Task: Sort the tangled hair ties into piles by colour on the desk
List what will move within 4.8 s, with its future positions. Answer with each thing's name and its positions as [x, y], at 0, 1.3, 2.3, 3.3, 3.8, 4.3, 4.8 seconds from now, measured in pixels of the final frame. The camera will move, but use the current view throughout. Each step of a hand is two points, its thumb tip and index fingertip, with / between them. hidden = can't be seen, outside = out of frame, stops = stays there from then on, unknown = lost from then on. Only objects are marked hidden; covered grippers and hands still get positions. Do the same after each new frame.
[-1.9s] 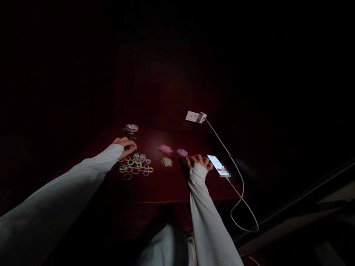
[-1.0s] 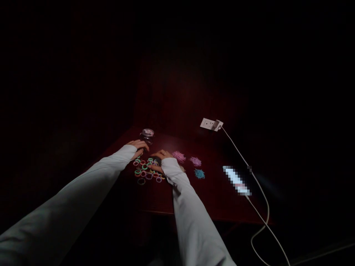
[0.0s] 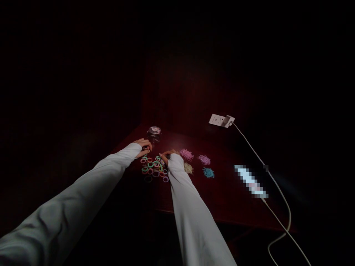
left hand: [148, 150]/[150, 151] [164, 162]/[166, 156] [162, 162]/[161, 160] [163, 153]/[162, 157] [163, 151]/[160, 154] [166, 153]/[163, 158] [170, 160]/[168, 164]
right hand: [159, 153]/[161, 155] [168, 154]/[166, 154] [165, 161]/[164, 160] [165, 156]/[164, 158] [189, 160]/[188, 161] [183, 160]/[182, 162] [169, 163]/[169, 165]

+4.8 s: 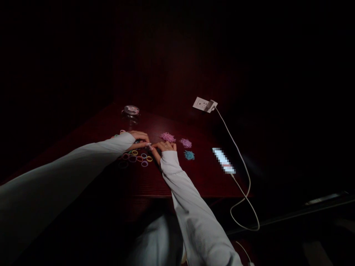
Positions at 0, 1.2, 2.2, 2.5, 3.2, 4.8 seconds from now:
left hand: [150, 143]/[148, 148] [130, 129]/[129, 130] [137, 140]/[137, 139] [136, 140]/[137, 139] [137, 141]/[136, 140] [141, 138]/[139, 141]
right hand: [149, 147]/[149, 148] [145, 153]/[144, 151] [148, 145]/[147, 147] [131, 153]/[136, 148] [136, 149]/[137, 148] unknown

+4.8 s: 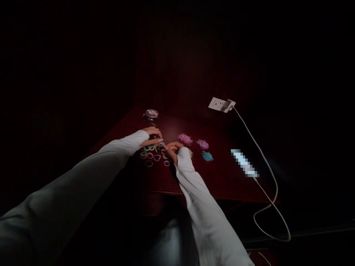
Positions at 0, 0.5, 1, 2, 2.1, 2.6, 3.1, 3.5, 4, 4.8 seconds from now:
left hand: [162, 140]/[160, 142] [161, 139]/[158, 141] [157, 128]/[152, 134] [154, 140]/[160, 144] [154, 140]/[160, 144] [157, 140]/[157, 147] [158, 141]/[155, 149] [159, 142]/[156, 150] [158, 139]/[155, 146] [156, 137]/[154, 143]

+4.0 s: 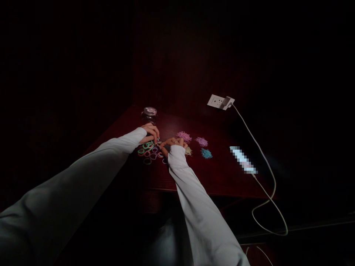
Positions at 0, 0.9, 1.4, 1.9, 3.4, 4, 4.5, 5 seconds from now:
left hand: [157, 137]/[154, 144] [155, 135]/[154, 141] [151, 131]/[151, 137] [148, 128]/[149, 134] [153, 139]/[153, 141] [160, 140]/[157, 140] [152, 120]/[151, 127] [147, 115]/[148, 126]
right hand: [160, 144]/[159, 146] [153, 143]/[154, 145] [206, 140]/[203, 147] [202, 145]/[201, 145] [161, 135]/[161, 140] [185, 137]/[185, 142] [192, 139]/[190, 143] [147, 138]/[147, 138]

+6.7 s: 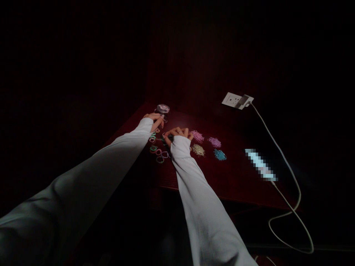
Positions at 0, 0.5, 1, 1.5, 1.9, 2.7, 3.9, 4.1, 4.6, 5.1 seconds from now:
right hand: [163, 134]/[164, 136] [154, 140]/[153, 141] [155, 138]/[155, 142] [156, 141]/[159, 137] [156, 142]/[158, 140] [174, 131]/[174, 135] [157, 132]/[157, 133] [152, 133]/[150, 135] [152, 133]/[154, 137] [159, 131]/[159, 131]

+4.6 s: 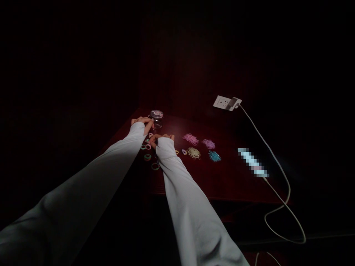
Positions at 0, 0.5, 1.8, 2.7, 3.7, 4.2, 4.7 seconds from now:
pale lavender hair tie: [184, 152] [184, 152] hidden [183, 152] hidden hidden [198, 165]
pink hair tie: hidden hidden hidden hidden [179, 149] [192, 152] hidden
left hand: [152, 119]/[152, 129] [152, 120]/[152, 129] [174, 149]/[177, 148] [168, 147]/[171, 145] [178, 150]/[180, 148] [177, 156]/[175, 155] [173, 137]/[170, 142]
right hand: [146, 139]/[148, 142] [153, 136]/[154, 137] [180, 154]/[177, 151] [183, 150]/[182, 151] [180, 150]/[181, 152] [196, 150]/[192, 153] [201, 156]/[199, 157]

